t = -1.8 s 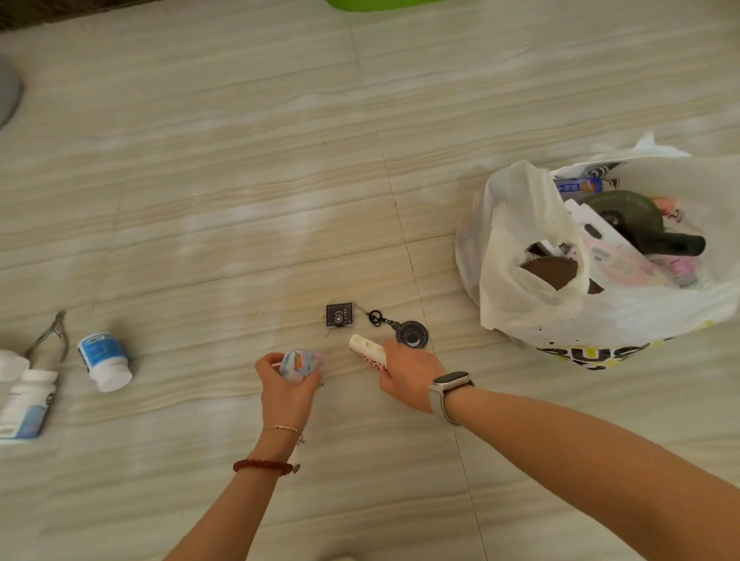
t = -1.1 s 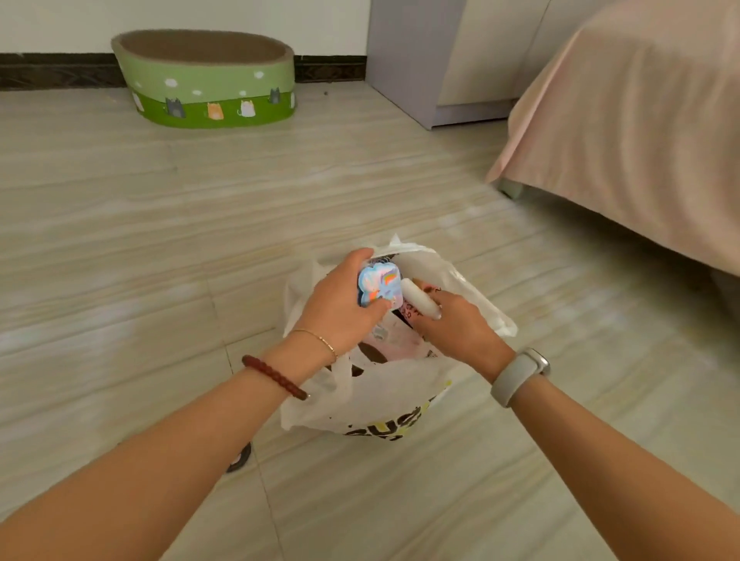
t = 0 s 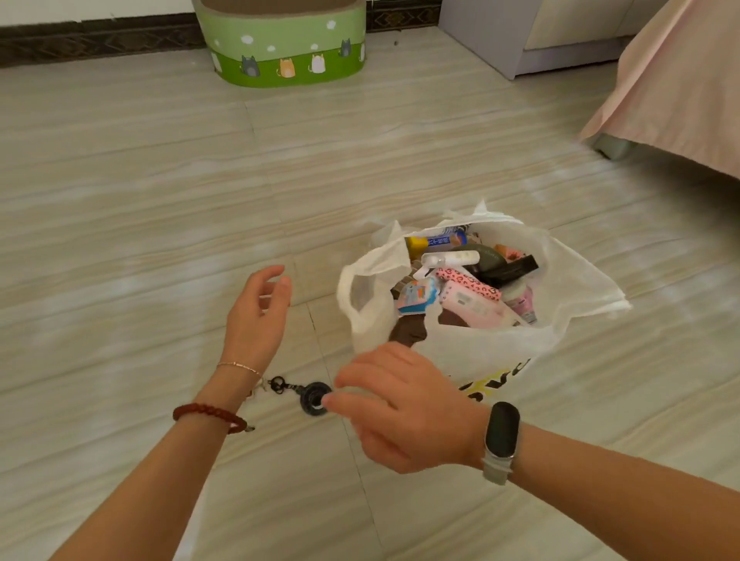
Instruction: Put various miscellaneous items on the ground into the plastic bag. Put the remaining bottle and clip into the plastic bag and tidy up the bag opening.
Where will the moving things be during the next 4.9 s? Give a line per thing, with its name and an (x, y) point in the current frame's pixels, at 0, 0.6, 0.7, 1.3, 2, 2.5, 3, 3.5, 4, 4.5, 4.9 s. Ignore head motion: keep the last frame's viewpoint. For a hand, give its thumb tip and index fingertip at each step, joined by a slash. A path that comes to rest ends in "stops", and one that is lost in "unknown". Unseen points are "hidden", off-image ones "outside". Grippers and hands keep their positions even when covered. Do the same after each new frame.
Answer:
black round keychain with tag: (298, 393) (267, 397) (255, 394) (383, 188) hidden hidden hidden hidden hidden hidden hidden
left hand: (284, 275)/(286, 261) (255, 409)/(243, 383) (244, 397)/(233, 376) (358, 174)/(368, 165) (432, 287)/(410, 223) (384, 291)/(363, 282) unknown
right hand: (353, 404)/(328, 386) (310, 408)/(304, 397) (302, 405)/(299, 401) (446, 281)/(431, 254) (514, 324)/(504, 328) (521, 345)/(507, 343) unknown

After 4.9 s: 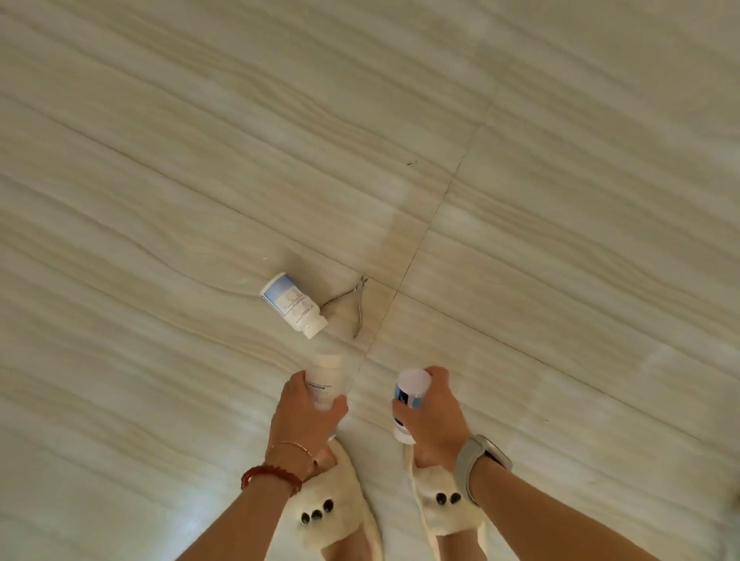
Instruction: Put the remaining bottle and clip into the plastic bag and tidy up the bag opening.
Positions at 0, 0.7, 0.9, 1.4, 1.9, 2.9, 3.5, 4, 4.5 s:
bottle with bright blue label: (409, 401) hidden hidden outside outside outside stops
white pill bottle: (325, 384) hidden hidden outside outside outside stops

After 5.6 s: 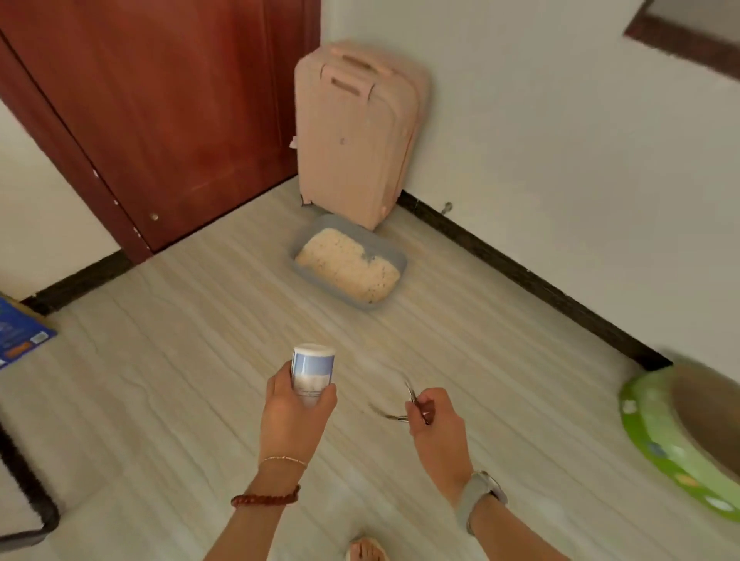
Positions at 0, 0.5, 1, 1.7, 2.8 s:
white bottle with pale blue band: (311, 372) outside hidden outside outside
metal nail nippers: (407, 405) outside hidden outside hidden
left hand: (330, 385)/(303, 363) outside unknown

